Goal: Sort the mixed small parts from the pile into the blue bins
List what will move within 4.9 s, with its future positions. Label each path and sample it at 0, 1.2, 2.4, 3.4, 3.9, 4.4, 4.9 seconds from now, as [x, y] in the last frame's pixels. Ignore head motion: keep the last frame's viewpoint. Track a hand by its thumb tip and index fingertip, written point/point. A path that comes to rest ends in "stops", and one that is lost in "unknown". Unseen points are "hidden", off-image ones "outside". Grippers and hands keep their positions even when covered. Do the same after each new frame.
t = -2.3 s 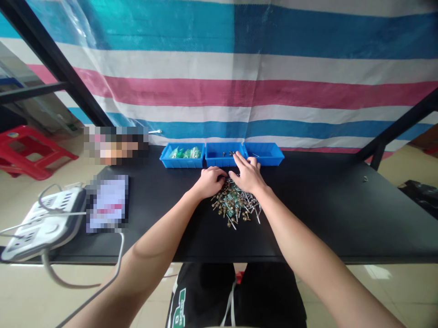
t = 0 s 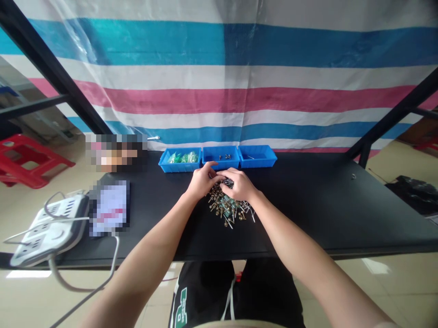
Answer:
left hand: [223, 175]/[218, 165] [220, 176]/[219, 173] [219, 183]/[223, 183] [218, 182]/[223, 182] [222, 177]/[222, 176] [218, 169]/[217, 171] [215, 167]/[215, 168]
right hand: [222, 185]/[215, 174] [226, 176]/[229, 156] [224, 178]/[222, 175] [224, 180]/[224, 184] [223, 174]/[221, 171] [221, 175]/[218, 168] [223, 175]/[219, 160]

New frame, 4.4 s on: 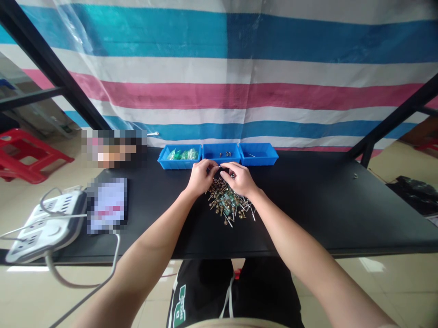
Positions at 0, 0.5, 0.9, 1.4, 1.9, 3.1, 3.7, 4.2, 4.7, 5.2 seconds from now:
small silver screw: [219, 167] [218, 163] [233, 154] hidden hidden hidden hidden hidden hidden hidden
small metal fastener: hidden hidden hidden hidden hidden hidden [221, 167] [217, 166] [222, 162] [231, 153]
left hand: [218, 167]/[217, 169] [215, 165]/[215, 165] [214, 169]/[215, 168] [216, 172]/[217, 170] [216, 172]/[217, 171] [217, 177]/[216, 178] [220, 166]/[216, 170] [221, 170]/[214, 169] [220, 172]/[216, 166] [212, 173]/[213, 173]
right hand: [222, 173]/[219, 165] [223, 173]/[219, 158] [225, 171]/[230, 153] [225, 172]/[230, 155] [237, 164]/[247, 149] [234, 166]/[241, 153] [222, 175]/[218, 165] [220, 178]/[213, 165] [224, 174]/[219, 161] [226, 174]/[230, 153]

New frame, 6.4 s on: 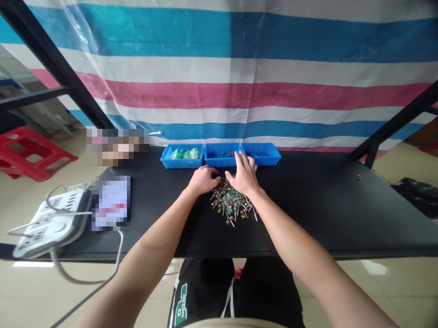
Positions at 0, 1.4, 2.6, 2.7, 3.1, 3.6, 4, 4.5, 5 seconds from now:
small metal fastener: hidden hidden [219, 162] [219, 162] [219, 162] [238, 151] [240, 152] hidden hidden
left hand: [220, 178]/[219, 176] [217, 179]/[218, 180] [222, 166]/[218, 164] [221, 166]/[217, 163] [221, 166]/[218, 165] [220, 166]/[217, 166] [221, 167]/[217, 168] [211, 170]/[216, 168] [223, 179]/[224, 179]
right hand: [228, 172]/[235, 152] [227, 172]/[229, 157] [222, 178]/[217, 161] [222, 179]/[217, 160] [222, 180]/[217, 160] [233, 170]/[238, 149] [233, 172]/[239, 151] [233, 171]/[235, 154] [232, 170]/[227, 162]

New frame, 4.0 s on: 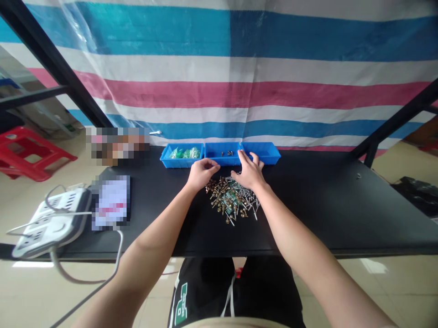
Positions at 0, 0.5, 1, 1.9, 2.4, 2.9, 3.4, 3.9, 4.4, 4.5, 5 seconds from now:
small metal fastener: hidden hidden hidden [218, 168] [229, 154] [238, 152] hidden hidden hidden hidden hidden
left hand: [220, 166]/[217, 167] [211, 169]/[215, 168] [223, 179]/[223, 178] [223, 171]/[220, 161] [222, 172]/[216, 155] [221, 173]/[216, 157] [219, 173]/[220, 165] [210, 176]/[220, 171] [215, 174]/[221, 172] stops
right hand: [233, 172]/[239, 150] [233, 170]/[234, 153] [231, 169]/[227, 162] [224, 179]/[214, 167] [229, 172]/[228, 153] [233, 171]/[237, 151] [229, 172]/[230, 153] [233, 172]/[225, 169] [224, 178]/[222, 181] stops

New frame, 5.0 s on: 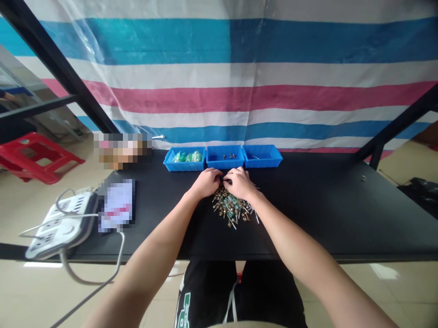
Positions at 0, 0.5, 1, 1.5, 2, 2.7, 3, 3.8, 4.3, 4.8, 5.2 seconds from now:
small metal fastener: hidden hidden [226, 172] [227, 168] [220, 169] [232, 157] [235, 155] hidden hidden hidden hidden
left hand: [217, 178]/[224, 177] [218, 178]/[226, 176] [221, 177]/[228, 172] [230, 174]/[228, 172] [225, 172]/[221, 164] [223, 175]/[222, 167] [223, 177]/[224, 170] [222, 177]/[224, 173] stops
right hand: [224, 181]/[222, 181] [223, 184]/[222, 184] [226, 173]/[226, 177] [226, 165]/[228, 176] [221, 178]/[217, 169] [228, 173]/[229, 158] [230, 174]/[234, 156] [229, 175]/[228, 175] [226, 183]/[225, 183] stops

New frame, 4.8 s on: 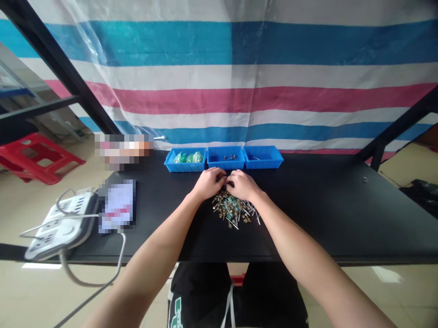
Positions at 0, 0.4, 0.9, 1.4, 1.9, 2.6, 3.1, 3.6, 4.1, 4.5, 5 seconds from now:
small silver screw: hidden hidden hidden [226, 174] [226, 169] [222, 168] [226, 166] [235, 157] hidden hidden hidden
left hand: [225, 178]/[227, 176] [225, 178]/[227, 176] [224, 178]/[227, 176] [220, 179]/[228, 172] [226, 171]/[225, 172] [225, 170]/[220, 165] [227, 172]/[222, 164] [221, 171]/[221, 168] stops
right hand: [228, 184]/[226, 186] [227, 182]/[226, 186] [228, 183]/[227, 186] [229, 175]/[226, 175] [228, 172]/[226, 168] [227, 177]/[219, 168] [229, 176]/[225, 164] [228, 174]/[232, 158] [228, 176]/[228, 170] [224, 185]/[225, 182] [226, 181]/[225, 185]

